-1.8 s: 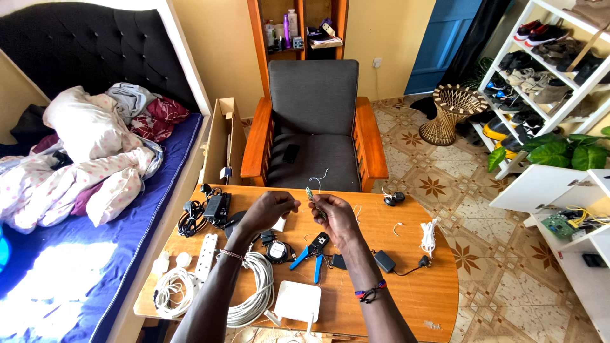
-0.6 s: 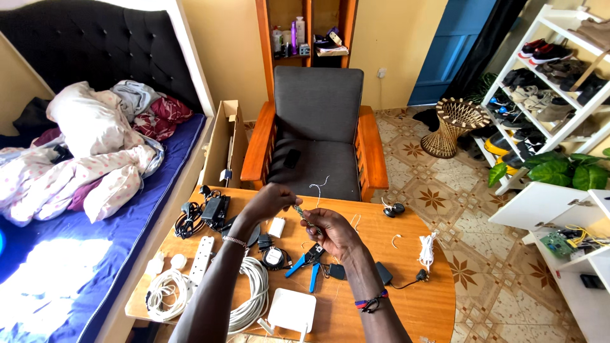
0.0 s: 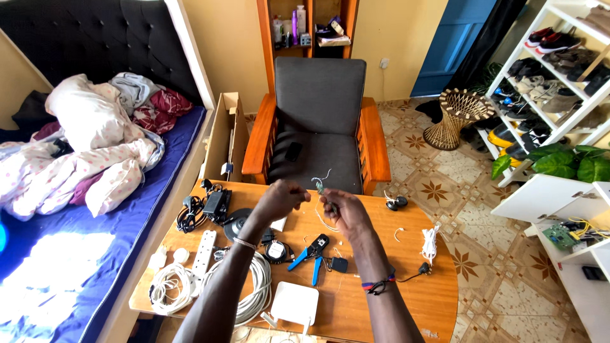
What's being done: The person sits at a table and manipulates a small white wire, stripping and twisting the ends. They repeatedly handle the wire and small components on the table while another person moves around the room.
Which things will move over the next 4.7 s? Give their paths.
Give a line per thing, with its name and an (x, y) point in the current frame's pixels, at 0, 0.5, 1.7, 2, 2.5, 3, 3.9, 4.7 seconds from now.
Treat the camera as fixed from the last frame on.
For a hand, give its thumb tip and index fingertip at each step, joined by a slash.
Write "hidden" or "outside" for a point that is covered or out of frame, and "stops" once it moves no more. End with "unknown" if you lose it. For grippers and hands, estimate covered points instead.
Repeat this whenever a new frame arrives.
small green-white coiled wire bundle: (320, 188) (307, 199) (307, 210) (312, 199) (312, 200) (313, 189) (297, 198) (281, 214)
left hand: (307, 195)/(306, 199) (310, 181)/(304, 184) (319, 204)/(310, 210) (316, 196)/(315, 194) (309, 192)/(312, 191) (302, 185)/(306, 185) (282, 195)/(286, 195) (263, 210)/(267, 211)
right hand: (327, 191)/(324, 194) (315, 200)/(315, 203) (316, 213)/(320, 216) (317, 201)/(316, 201) (318, 196)/(311, 197) (319, 190)/(319, 189) (296, 199)/(298, 202) (280, 200)/(276, 199)

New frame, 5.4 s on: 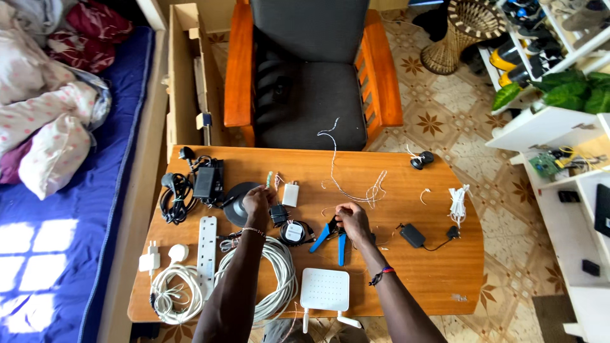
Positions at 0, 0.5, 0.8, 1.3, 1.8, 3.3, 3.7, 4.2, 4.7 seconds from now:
long thin white-blue twisted wire: (333, 176) (333, 176) (326, 173) (385, 192) (444, 211) (484, 220) (481, 209) (505, 234) (504, 240)
left hand: (269, 183)/(269, 182) (293, 191)/(296, 188) (298, 187)/(300, 180) (371, 192)/(373, 193) (431, 191)/(434, 192) (460, 205)/(456, 205) (458, 206)/(456, 204) (482, 232)/(477, 220) (488, 251)/(478, 242)
right hand: (339, 208)/(337, 209) (314, 192)/(317, 181) (318, 193)/(315, 194) (393, 181)/(383, 182) (434, 223)/(422, 219) (482, 229)/(468, 221) (506, 206)/(485, 200) (516, 216)/(505, 206) (500, 199)/(492, 198)

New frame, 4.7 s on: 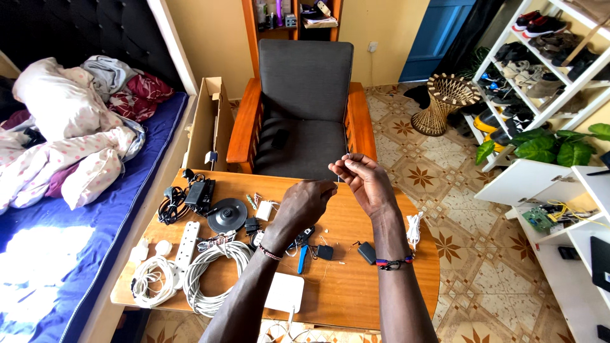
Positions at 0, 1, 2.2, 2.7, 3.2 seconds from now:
long thin white-blue twisted wire: (338, 178) (327, 177) (326, 178) (336, 179) (337, 140)
left hand: (334, 189)/(334, 188) (322, 149)/(313, 146) (335, 127)/(323, 131) (336, 147)/(342, 144) (321, 133)/(325, 138)
right hand: (349, 161)/(344, 160) (332, 154)/(322, 156) (352, 143)/(342, 153) (360, 147)/(346, 153) (363, 154)/(349, 161)

